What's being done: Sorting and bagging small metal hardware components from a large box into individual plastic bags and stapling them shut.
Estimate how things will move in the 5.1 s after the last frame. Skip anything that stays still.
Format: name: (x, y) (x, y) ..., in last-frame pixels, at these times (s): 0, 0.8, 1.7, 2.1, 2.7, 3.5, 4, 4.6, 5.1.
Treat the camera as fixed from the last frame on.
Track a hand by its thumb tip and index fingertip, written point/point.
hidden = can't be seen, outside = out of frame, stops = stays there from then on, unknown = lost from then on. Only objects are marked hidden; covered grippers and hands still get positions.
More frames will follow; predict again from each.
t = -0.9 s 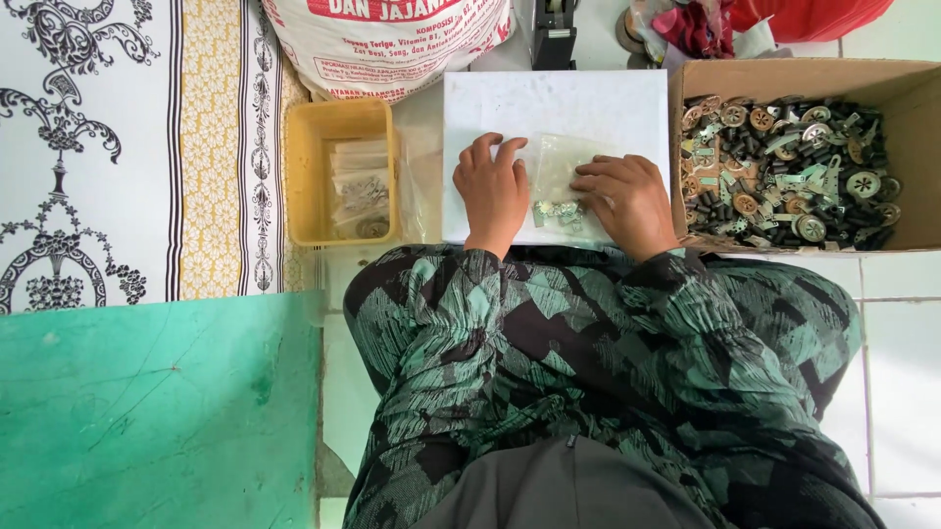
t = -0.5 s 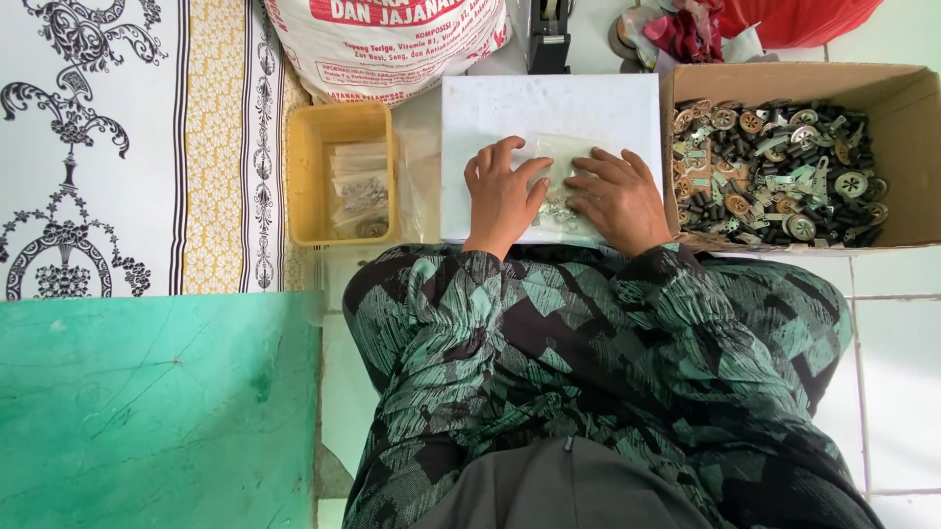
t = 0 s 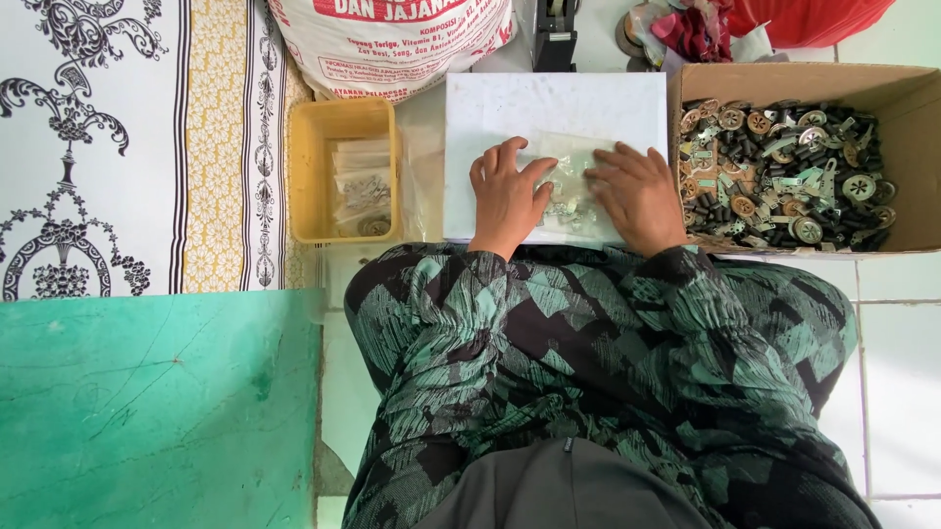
left hand: (546, 183)/(550, 165) (553, 164)/(541, 122) (524, 140)/(552, 144) (558, 144)/(555, 135) (548, 154)/(561, 149) (571, 214)/(574, 173) (564, 185)/(571, 169) (560, 185)/(566, 177) (558, 184)/(562, 179)
right hand: (589, 185)/(589, 173) (595, 154)/(598, 140) (610, 141)/(601, 141) (625, 138)/(607, 130) (605, 149)/(603, 147) (627, 174)/(603, 167) (604, 52)/(607, 34) (556, 18)/(562, 26) (571, 8)/(580, 24)

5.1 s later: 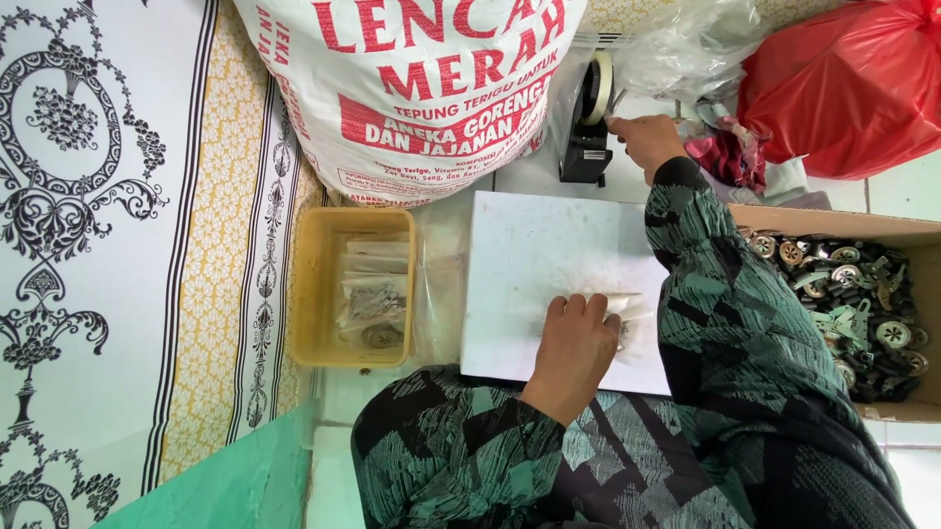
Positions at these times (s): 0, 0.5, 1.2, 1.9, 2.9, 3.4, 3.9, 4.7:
clear plastic bag of metal parts: (612, 323) (609, 321) (617, 323) (621, 326) (618, 329) (623, 321) (632, 339) (650, 329)
strip of clear tape: (604, 118) (593, 151) (598, 153) (629, 321) hidden hidden hidden hidden
left hand: (599, 333)/(604, 329) (597, 331)/(603, 325) (600, 331)/(610, 322) (602, 341)/(609, 318) (598, 343)/(608, 318) (625, 358)/(626, 326) (613, 316)/(600, 301) (625, 336)/(613, 288)
right hand: (611, 125)/(617, 139) (603, 171)/(614, 172) (599, 156)/(608, 174) (643, 327)/(638, 327) (630, 324)/(631, 318) (640, 302)/(650, 283) (637, 359)/(641, 355) (681, 323)/(700, 300)

